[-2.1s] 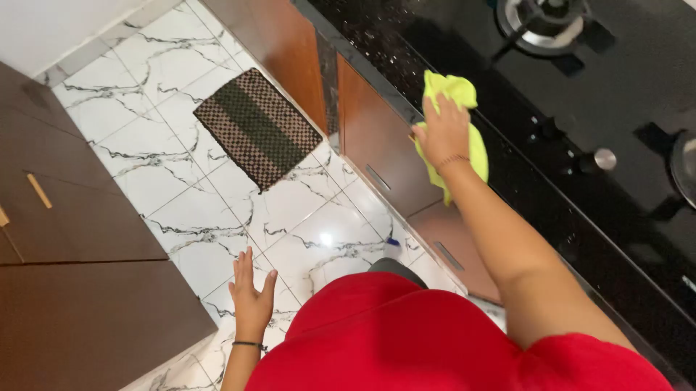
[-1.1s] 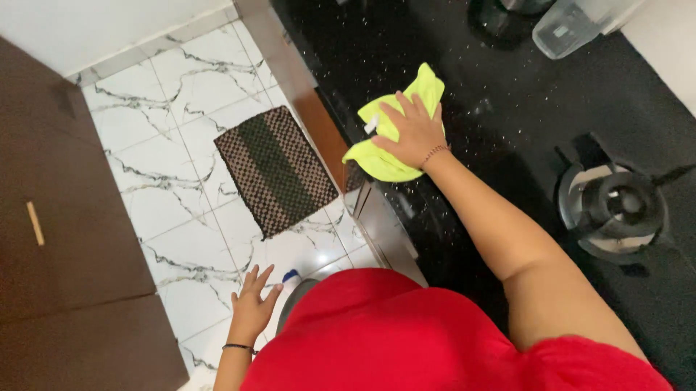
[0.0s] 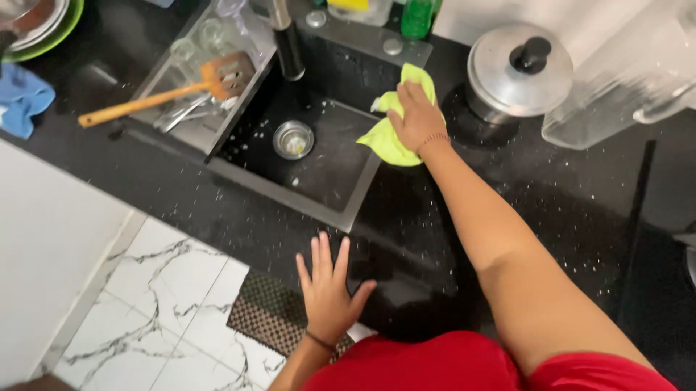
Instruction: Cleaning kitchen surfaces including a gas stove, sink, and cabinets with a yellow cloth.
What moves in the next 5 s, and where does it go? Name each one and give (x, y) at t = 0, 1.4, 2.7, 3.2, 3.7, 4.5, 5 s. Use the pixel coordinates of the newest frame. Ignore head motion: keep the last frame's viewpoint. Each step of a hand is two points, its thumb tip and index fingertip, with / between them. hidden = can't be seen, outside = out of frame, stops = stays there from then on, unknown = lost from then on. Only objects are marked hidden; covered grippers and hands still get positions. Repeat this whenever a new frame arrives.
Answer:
yellow cloth: (400, 119) (645, 236) (562, 320) outside outside (597, 321) outside
left hand: (374, 283)/(342, 240) (385, 290)/(368, 244) unknown
right hand: (388, 116)/(397, 85) (642, 240)/(661, 212) (535, 329)/(553, 300) outside (694, 333)/outside (562, 309)/(583, 297) (621, 376)/(649, 375)

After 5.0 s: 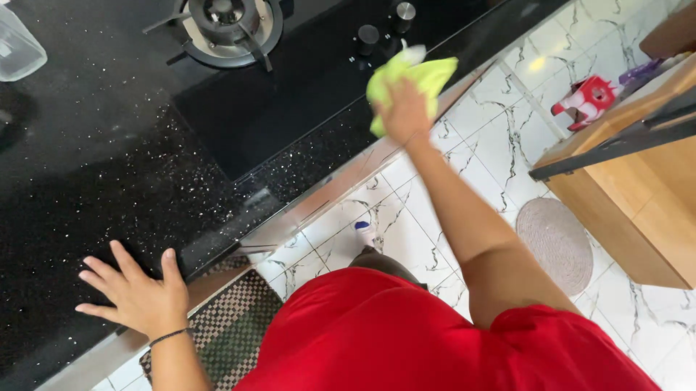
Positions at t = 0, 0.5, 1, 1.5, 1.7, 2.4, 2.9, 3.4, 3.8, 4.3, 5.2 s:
yellow cloth: (406, 89) (463, 71) (346, 20) outside outside outside outside outside outside outside outside
left hand: (170, 249)/(112, 244) (108, 238)/(22, 242) (177, 200)/(102, 189) (153, 188)/(79, 176) (154, 175)/(85, 166) (128, 170)/(59, 174) (219, 92)/(139, 92) (232, 92)/(150, 92) (232, 98)/(153, 108) (232, 107)/(150, 118) (231, 99)/(152, 106)
right hand: (376, 102)/(388, 79) (468, 59)/(477, 34) (339, 43)/(313, 21) (339, 11)/outside (416, 13)/outside outside outside outside outside outside outside

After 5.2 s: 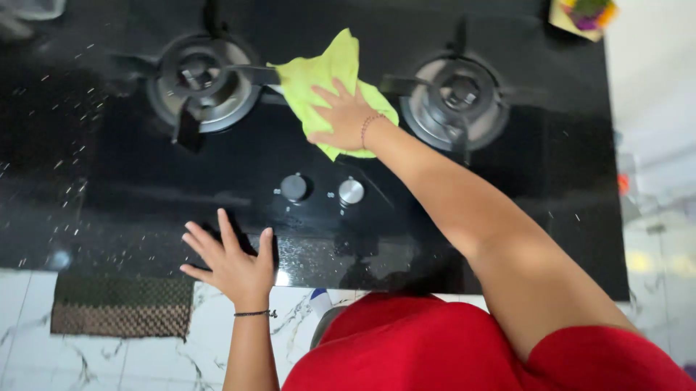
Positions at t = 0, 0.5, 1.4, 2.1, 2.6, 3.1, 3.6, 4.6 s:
yellow cloth: (335, 98) (520, 193) (623, 82) (589, 71) (612, 86) (628, 157) outside (291, 277)
left hand: (272, 229)/(220, 211) (284, 242)/(243, 212) (305, 235)/(262, 206) (328, 229)/(286, 204) (330, 224)/(288, 196) (307, 242)/(265, 212) (313, 174)/(314, 160) outside
right hand: (318, 140)/(316, 105) (476, 212)/(492, 182) (624, 75)/(645, 40) (584, 102)/(572, 82) (603, 125)/(599, 105) (606, 159)/(628, 148) outside (305, 292)/(291, 264)

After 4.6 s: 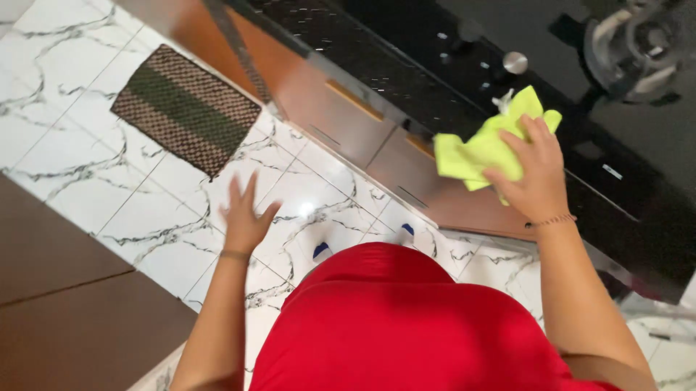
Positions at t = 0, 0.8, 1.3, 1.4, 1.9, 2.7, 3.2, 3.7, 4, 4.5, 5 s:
yellow cloth: (498, 147) (307, 52) (248, 12) (243, 19) outside outside outside (183, 97) (267, 134) (281, 180) outside
left hand: (281, 207)/(254, 174) (222, 268)/(197, 250) (248, 163)/(213, 130) (255, 112)/(213, 79) outside outside outside (192, 83)/(180, 80) (249, 123)/(245, 105) (247, 171)/(229, 156) outside
right hand: (495, 167)/(512, 135) (305, 75)/(282, 31) (237, 14)/outside (238, 13)/outside (299, 22)/outside (322, 47)/(324, 11) (319, 48)/(319, 9) (302, 28)/outside (302, 56)/outside (279, 153)/(255, 137) outside

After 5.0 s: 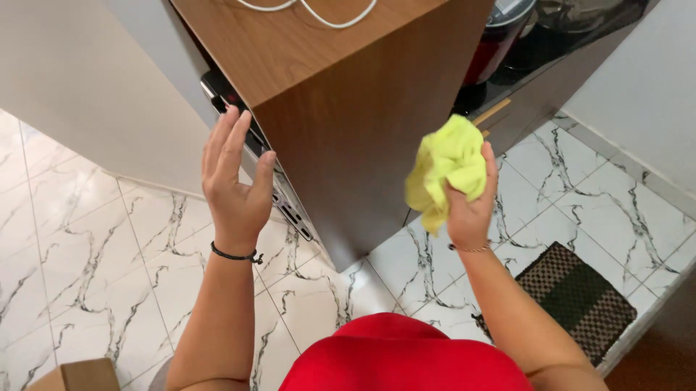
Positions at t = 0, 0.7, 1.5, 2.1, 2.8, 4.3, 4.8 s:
yellow cloth: (446, 168) (461, 34) (431, 113) (279, 87) (200, 109) (342, 212) (388, 194)
left hand: (271, 149)/(248, 115) (262, 125)/(251, 104) (281, 111)/(264, 97) (129, 128)/(148, 96) (74, 101)/(82, 74) unknown
right hand: (448, 182)/(484, 146) (433, 46)/(460, 14) (413, 121)/(439, 99) (292, 95)/(264, 53) (202, 107)/(186, 68) (380, 177)/(373, 166) (410, 171)/(410, 155)

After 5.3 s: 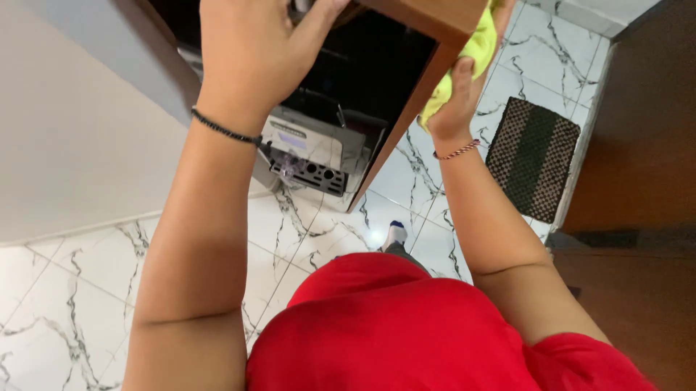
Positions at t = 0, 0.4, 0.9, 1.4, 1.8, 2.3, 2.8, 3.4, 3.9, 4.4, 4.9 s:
yellow cloth: (462, 60) (424, 117) outside (447, 75) outside (465, 12) outside outside outside outside outside
right hand: (464, 68)/(491, 9) (450, 68)/(452, 53) outside (453, 47)/(458, 35) (482, 4)/outside (462, 12)/outside outside outside outside outside outside

